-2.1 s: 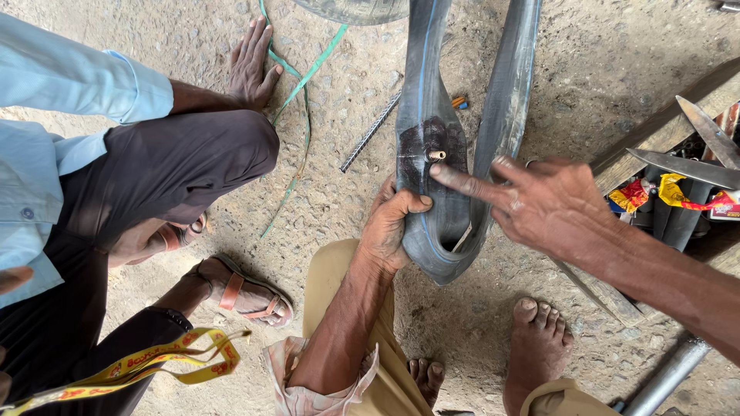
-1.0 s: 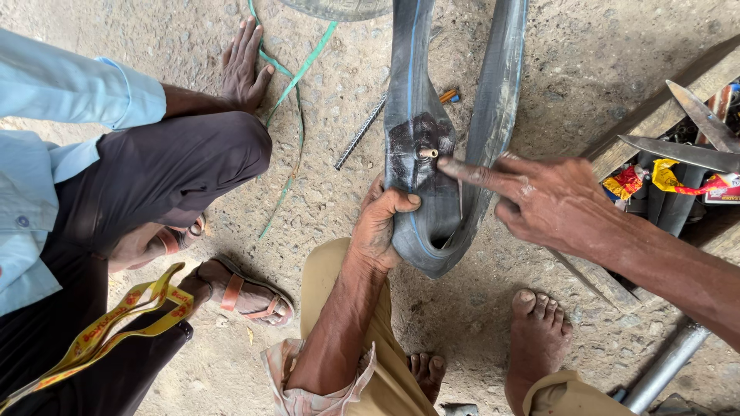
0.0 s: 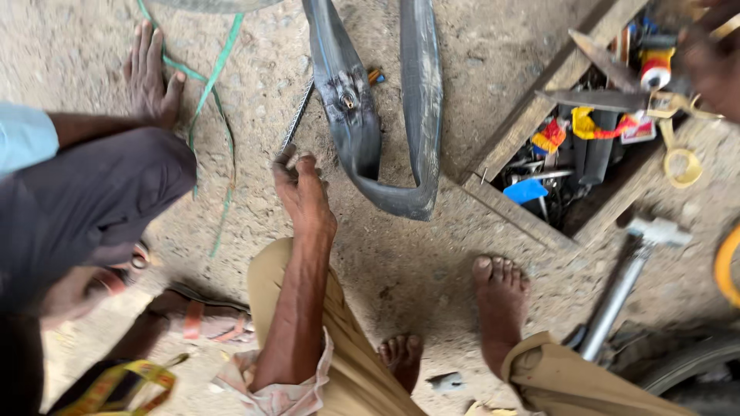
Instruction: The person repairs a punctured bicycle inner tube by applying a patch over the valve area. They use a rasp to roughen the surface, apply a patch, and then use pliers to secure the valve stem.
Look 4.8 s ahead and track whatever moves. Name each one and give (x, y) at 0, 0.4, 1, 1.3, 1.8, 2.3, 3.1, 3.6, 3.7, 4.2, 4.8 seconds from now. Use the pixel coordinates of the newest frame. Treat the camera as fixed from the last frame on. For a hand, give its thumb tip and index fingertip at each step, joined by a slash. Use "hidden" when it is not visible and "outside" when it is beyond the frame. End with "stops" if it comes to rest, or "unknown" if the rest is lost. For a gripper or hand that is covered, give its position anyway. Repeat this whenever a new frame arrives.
black printed rubber patch: (526, 191) (526, 191) (496, 188) (456, 169) (449, 167) (449, 164) (451, 181) (451, 176) (451, 177) (447, 175) (445, 174)
left hand: (308, 161)/(292, 150) (363, 139)/(369, 124) (487, 190)/(495, 168) (447, 171)/(449, 162) (450, 175)/(445, 159) (455, 188)/(456, 153) (458, 197)/(464, 151) (457, 193)/(460, 145) (460, 195)/(462, 148) (453, 194)/(456, 147) (452, 197)/(453, 148)
right hand: (632, 64)/(631, 39) (546, 169)/(543, 157) (523, 200)/(522, 189) (521, 146)/(519, 133) (480, 180)/(482, 169) (483, 180)/(478, 172) (475, 199)/(475, 188) (482, 196)/(482, 183) (482, 197)/(480, 181) (479, 197)/(478, 185) (476, 197)/(477, 184)

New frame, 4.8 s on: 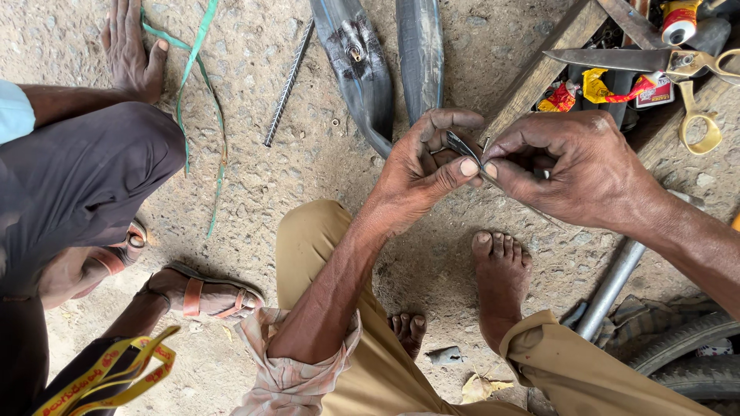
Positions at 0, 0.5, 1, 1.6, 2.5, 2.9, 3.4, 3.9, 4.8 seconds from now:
grey rubber inner tube: (357, 58) (357, 58) (357, 58) (357, 58) (357, 58) (357, 58) (357, 58) (347, 64) (363, 137)
black printed rubber patch: (465, 148) (470, 134) (480, 143) (464, 128) (461, 119) (447, 119) (559, 57) (601, 47) (579, 51)
blue patch backing film: hidden hidden (495, 120) (470, 120) (571, 69) (628, 40) stops
left hand: (474, 172)/(474, 120) (481, 161)/(456, 115) (474, 156)/(473, 148) (448, 147)/(450, 144) (431, 139)/(429, 143) (423, 137)/(426, 140) (373, 110)/(363, 92) (375, 107)/(337, 76) (394, 198)/(387, 148)
right hand: (498, 173)/(499, 160) (512, 154)/(508, 153) (498, 157)/(504, 145) (552, 95)/(562, 79) (553, 95)/(541, 37) (480, 154)/(472, 124) (565, 38)/(573, 25) (624, 74)/(630, 90) (602, 64)/(619, 42)

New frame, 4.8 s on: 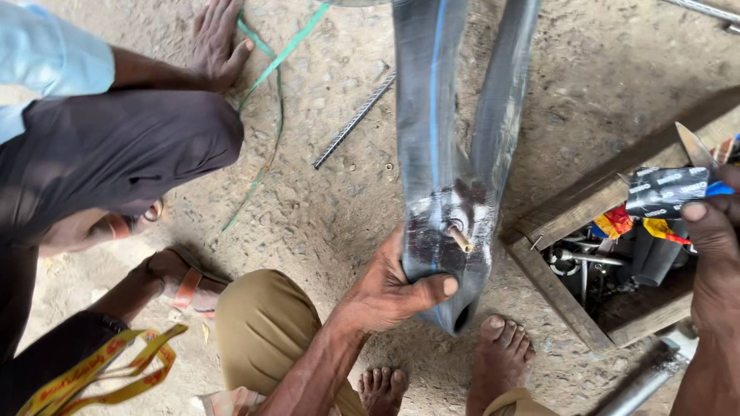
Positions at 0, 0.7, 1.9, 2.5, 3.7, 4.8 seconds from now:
grey rubber inner tube: (449, 220) (449, 213) (439, 206) (437, 207) (414, 180) (412, 185)
black printed rubber patch: (666, 192) hidden (580, 184) (510, 211) (443, 209) (446, 206)
left hand: (457, 287)/(460, 230) (452, 277)/(440, 204) (444, 259)/(378, 165) (406, 226)/(426, 197) (434, 224)/(431, 211) (437, 229)/(430, 214)

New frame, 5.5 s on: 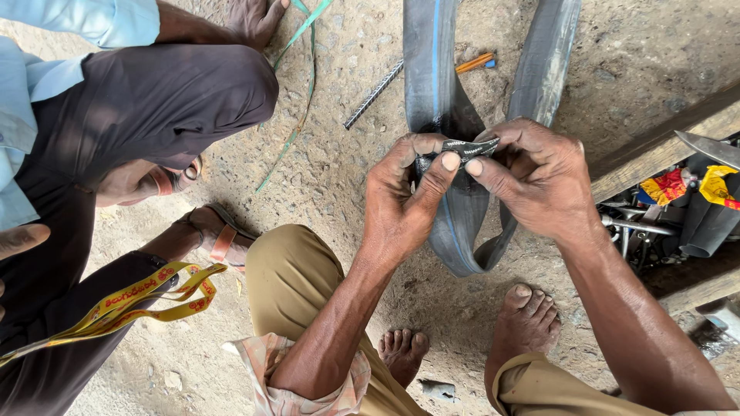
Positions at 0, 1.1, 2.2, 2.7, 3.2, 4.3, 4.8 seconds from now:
black printed rubber patch: (469, 148) (450, 147) (448, 142) (452, 147) (444, 149) stops
left hand: (454, 162)/(454, 153) (439, 161)/(434, 165) (447, 159)/(430, 155) (442, 163)/(426, 162) (435, 165)/(422, 169) (455, 174)/(454, 169) (443, 177)/(447, 165)
right hand: (473, 165)/(483, 150) (459, 162)/(462, 159) (458, 148)/(486, 83) (458, 156)/(483, 88) (452, 155)/(484, 84) (459, 155)/(499, 80) (486, 137)/(540, 83)

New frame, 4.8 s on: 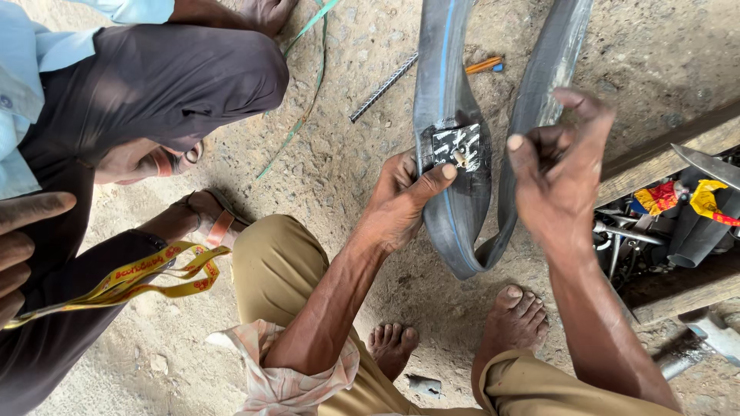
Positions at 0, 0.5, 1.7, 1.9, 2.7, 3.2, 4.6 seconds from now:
grey rubber inner tube: (449, 116) (460, 120) (458, 128) (459, 127) (465, 117) (464, 119) (467, 113)
black printed rubber patch: (457, 148) (466, 155) (465, 164) (468, 167) (467, 159) (467, 161) (470, 170)
left hand: (453, 173)/(457, 162) (453, 186)/(463, 166) (459, 195)/(461, 194) (460, 198)/(462, 200) (461, 153)/(450, 156) (440, 144)/(439, 169) (462, 138)/(462, 148)
right hand: (497, 137)/(555, 88) (475, 166)/(489, 154) (466, 157)/(479, 150) (470, 132)/(486, 149) (483, 120)/(504, 159) (490, 125)/(500, 163) (488, 125)/(471, 142)

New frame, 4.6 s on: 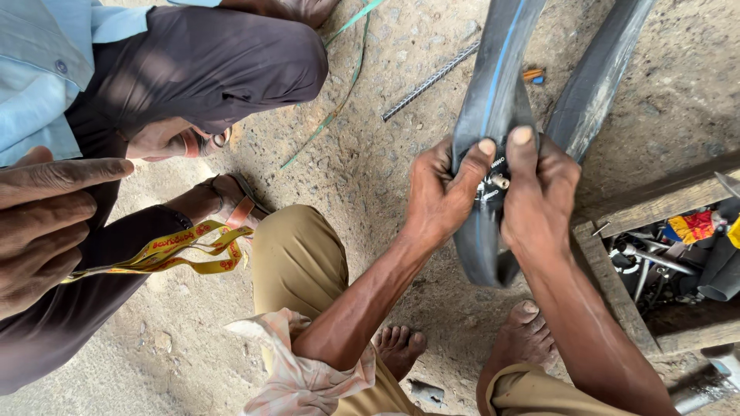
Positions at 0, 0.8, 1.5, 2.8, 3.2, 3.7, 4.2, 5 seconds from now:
grey rubber inner tube: (495, 127) (503, 144) (507, 159) (497, 139) (487, 131) (489, 140) (484, 125) (497, 122)
black printed rubber patch: (494, 183) (502, 177) (503, 188) (492, 167) (485, 153) (485, 159) (478, 145) (494, 146)
blue patch backing film: hidden hidden hidden outside outside outside (686, 255) (686, 255)
large brass-handled scissors: (730, 185) (730, 185) (730, 185) (730, 185) (730, 185) outside (722, 285) (696, 283)
short red glue tube with white end: hidden hidden hidden outside outside (688, 283) (696, 289) (696, 289)
long yellow and red glue tube: hidden hidden hidden hidden hidden outside (722, 243) (653, 230)
left hand: (488, 150)/(486, 161) (485, 186)/(484, 180) (493, 207)/(493, 171) (472, 176)/(470, 177) (467, 169)/(471, 163) (462, 170)/(464, 165) (481, 162)/(448, 111) (482, 161)/(491, 156)
right hand: (515, 140)/(497, 155) (513, 182)/(507, 170) (506, 200)/(509, 179) (516, 160)/(507, 176) outside (672, 262)/(696, 238) outside outside/(700, 251)

